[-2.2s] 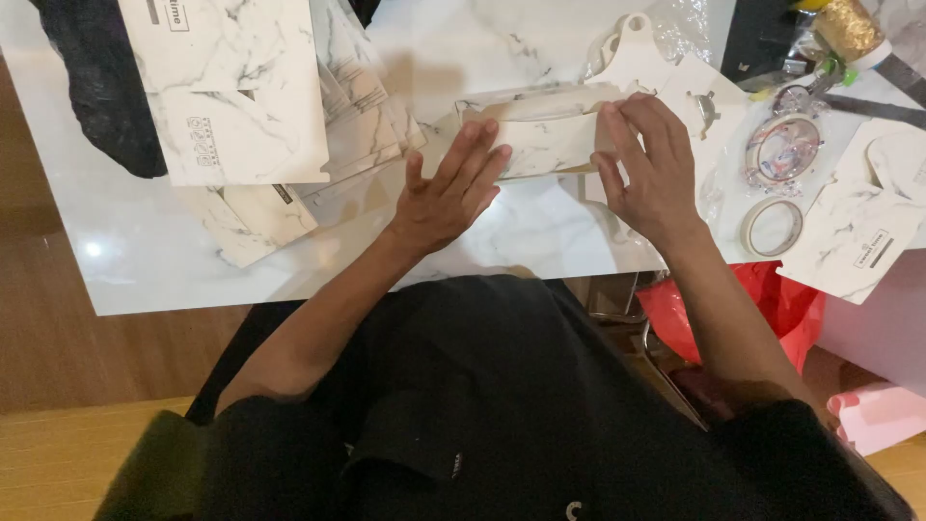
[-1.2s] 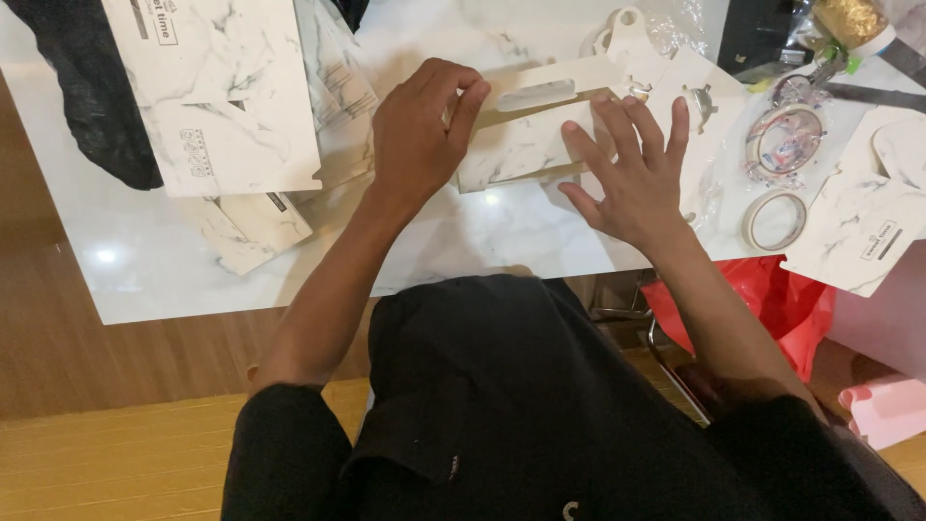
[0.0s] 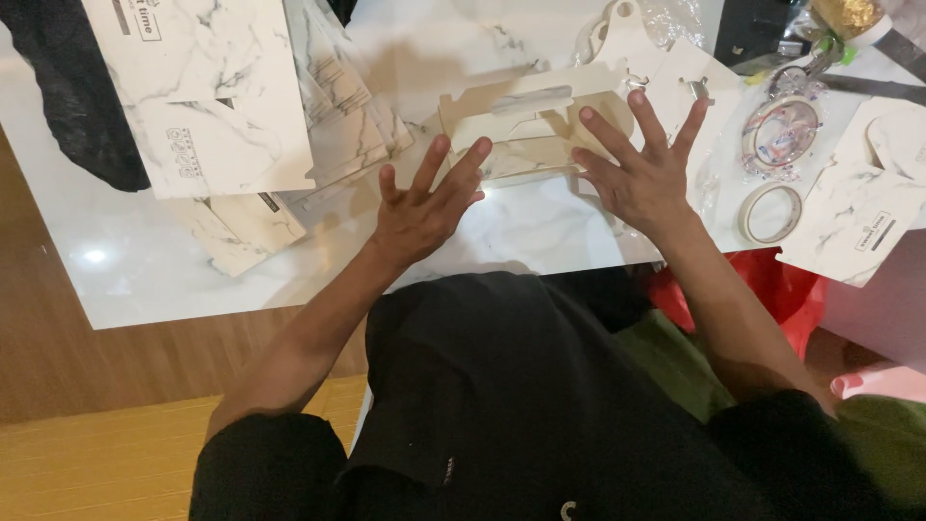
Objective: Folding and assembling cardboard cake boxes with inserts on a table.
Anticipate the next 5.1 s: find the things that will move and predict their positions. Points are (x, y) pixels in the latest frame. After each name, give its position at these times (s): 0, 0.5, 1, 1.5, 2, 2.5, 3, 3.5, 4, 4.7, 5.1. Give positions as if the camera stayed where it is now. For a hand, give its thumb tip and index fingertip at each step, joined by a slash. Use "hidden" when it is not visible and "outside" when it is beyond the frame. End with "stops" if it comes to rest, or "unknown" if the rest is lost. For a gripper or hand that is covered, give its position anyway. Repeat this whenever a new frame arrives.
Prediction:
marble-print cardboard cake box: (530, 127) (532, 126) (540, 124) (517, 98) (521, 112) (524, 104) (524, 109) (530, 114) (528, 110) (534, 115) (535, 118)
left hand: (477, 174)/(477, 163) (508, 187)/(491, 160) (464, 108)/(476, 103) (457, 133)/(470, 95) (465, 149)/(461, 132) (462, 141)/(458, 132) (443, 166)/(465, 146) (463, 175)/(481, 157) (484, 155)/(487, 150) (482, 164)/(484, 150) (482, 168)/(487, 152)
right hand: (575, 149)/(560, 139) (564, 173)/(569, 130) (571, 162)/(574, 119) (548, 136)/(567, 66) (554, 135)/(576, 111) (523, 129)/(513, 117) (527, 135)/(512, 129) (541, 141)/(524, 145) (545, 145)/(515, 152) (606, 165)/(599, 132) (592, 184)/(581, 145)

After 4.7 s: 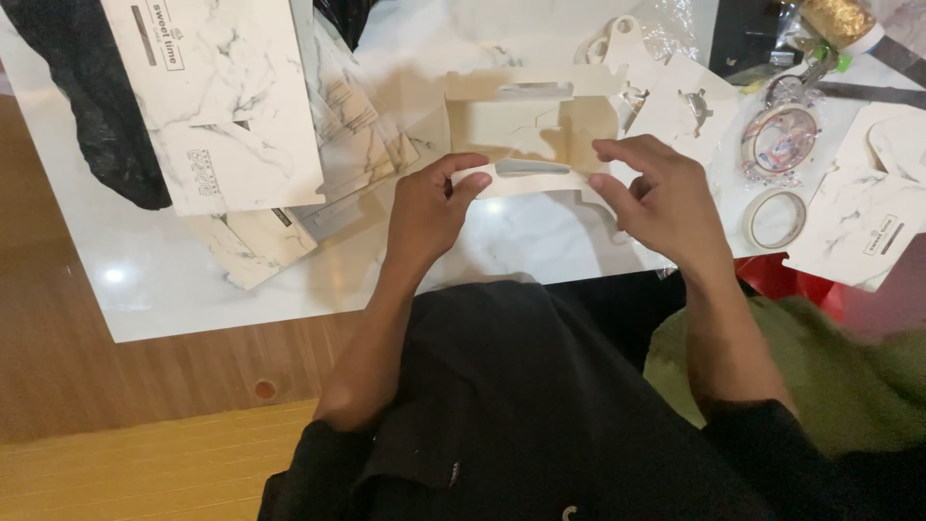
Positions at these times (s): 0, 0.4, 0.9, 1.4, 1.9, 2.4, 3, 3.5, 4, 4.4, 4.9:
marble-print cardboard cake box: (528, 130) (529, 133) (528, 131) (527, 125) (529, 133) (532, 134) (532, 130) (535, 129) (536, 131) (528, 154) (498, 119)
left hand: (480, 177)/(483, 164) (480, 181)/(485, 166) (484, 178)/(484, 169) (496, 181)/(488, 160) (503, 219)/(474, 110) (474, 175)/(480, 117) (481, 173)/(468, 151) (523, 169)/(531, 131) (517, 152)/(509, 146) (502, 110)/(496, 117) (455, 66)/(449, 67)
right hand: (599, 175)/(591, 144) (588, 194)/(576, 156) (579, 171)/(573, 160) (582, 170)/(578, 144) (594, 180)/(583, 145) (593, 172)/(583, 137) (593, 160)/(577, 142) (593, 153)/(569, 136) (589, 155)/(565, 134) (591, 188)/(574, 168) (578, 207)/(575, 186)

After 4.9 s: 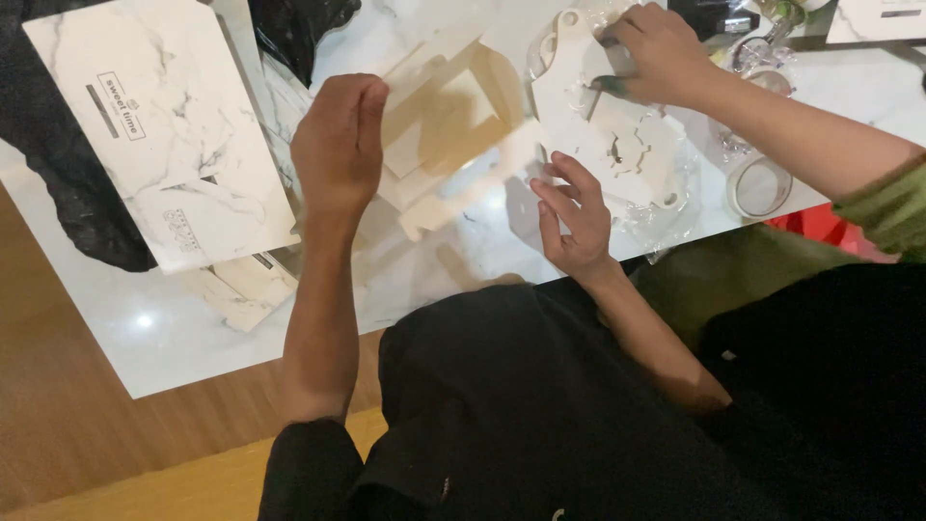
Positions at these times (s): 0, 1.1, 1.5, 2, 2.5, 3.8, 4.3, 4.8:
marble-print cardboard cake box: (449, 127) (417, 79) stops
white cardboard insert with two holes: (615, 123) (615, 123) (615, 123) (615, 123) (582, 61) (485, 224) (479, 253) (475, 254)
left hand: (379, 89)/(377, 89) (492, 221)/(488, 200) (484, 208)/(491, 200) (477, 197)/(476, 190) (549, 182)/(539, 129) (456, 201)/(460, 185) (446, 213)/(459, 202) (419, 229)/(443, 215)
right hand: (543, 202)/(534, 183) (604, 173)/(685, 131) (553, 201)/(631, 151) (655, 191)/(716, 174) (630, 206)/(656, 181) (572, 178)/(572, 160) (514, 233)/(498, 200) (509, 237)/(497, 199)

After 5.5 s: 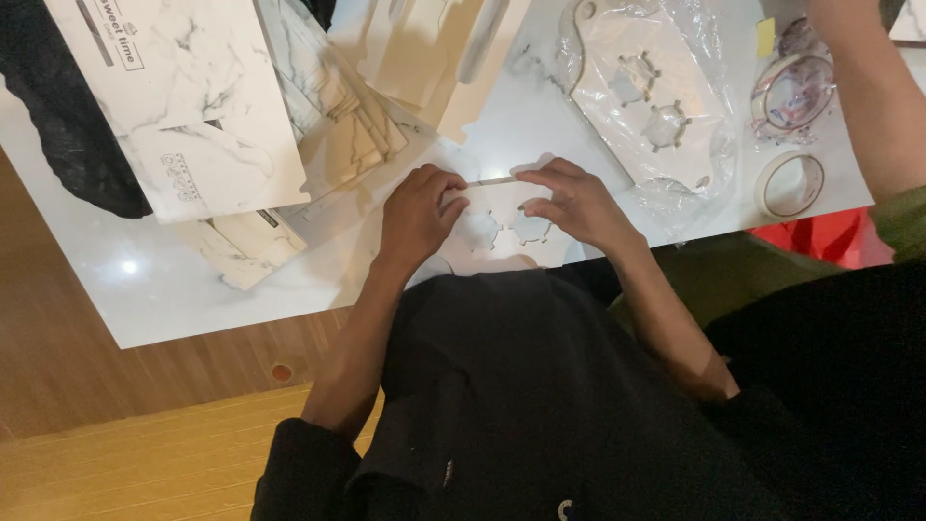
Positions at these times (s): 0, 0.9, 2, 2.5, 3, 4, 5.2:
white cardboard insert with two holes: (501, 226) (505, 224) (508, 223) (522, 218) (510, 178) (514, 175) (498, 193)
left hand: (464, 204)/(463, 188) (470, 220)/(469, 184) (477, 233)/(470, 190) (515, 236)/(506, 181) (496, 240)/(486, 238) (482, 225)/(465, 216) (465, 187)/(441, 141)
right hand: (522, 215)/(515, 177) (527, 210)/(518, 179) (526, 229)/(523, 187) (524, 229)/(520, 185) (551, 220)/(541, 225) (529, 219)/(532, 212) (535, 173)/(528, 128)

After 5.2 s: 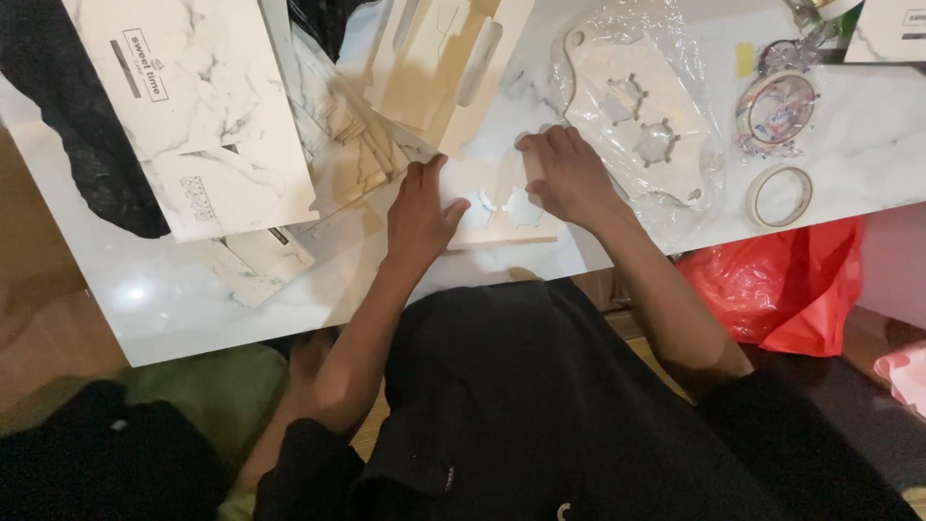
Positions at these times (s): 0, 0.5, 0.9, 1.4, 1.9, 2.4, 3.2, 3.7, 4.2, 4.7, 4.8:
white cardboard insert with two holes: (501, 205) (500, 220) (499, 231) (497, 233) (501, 226) (491, 223) (531, 219) (522, 228) (528, 230) (518, 231) (518, 230)
left hand: (466, 203)/(442, 160) (471, 195)/(464, 178) (460, 194)/(471, 194) (491, 279)/(471, 205) (483, 249)/(476, 202) (391, 219)/(398, 183) (470, 205)/(459, 194) (478, 204)/(466, 187) (497, 215)/(495, 205) (511, 224)/(472, 226) (509, 226)/(471, 228)
right hand: (532, 188)/(524, 146) (530, 195)/(528, 170) (529, 193)/(533, 195) (511, 268)/(519, 207) (523, 230)/(524, 201) (528, 249)/(523, 206) (555, 213)/(544, 171) (523, 187)/(510, 187) (527, 186)/(512, 194) (518, 195)/(504, 200) (516, 196)/(503, 206)

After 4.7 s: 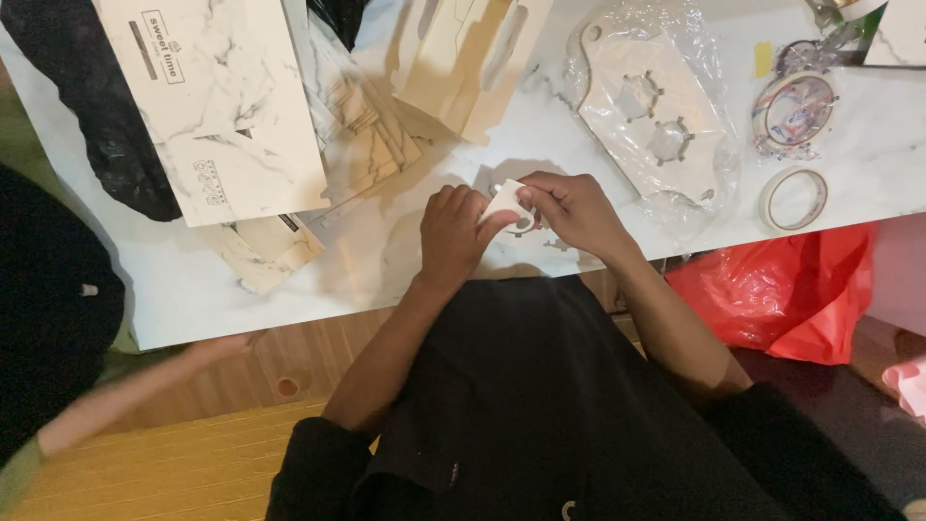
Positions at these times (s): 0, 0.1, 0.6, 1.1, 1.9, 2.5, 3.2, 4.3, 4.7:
marble-print cardboard cake box: (466, 52) (466, 52) (466, 52) (466, 52) (466, 52) (466, 52) (466, 52) (466, 52) outside
white cardboard insert with two holes: (527, 226) (527, 225) (526, 178) (586, 155) (564, 250) (546, 261) (533, 250) (684, 120) (735, 121)
left hand: (520, 219)/(479, 219) (517, 220)/(478, 221) (470, 204)/(453, 227) (498, 223)/(471, 247) (535, 179)/(540, 126) (516, 187)/(531, 164) (519, 179)/(520, 129) (573, 102)/(532, 19) (475, 77)/(480, 6)
right hand: (528, 189)/(513, 193) (525, 190)/(511, 199) (689, 154)/(700, 150) (656, 160)/(674, 144) (579, 158)/(576, 127) (560, 176)/(562, 164) (561, 181)/(560, 128) (691, 134)/(678, 114) (729, 138)/(733, 113)

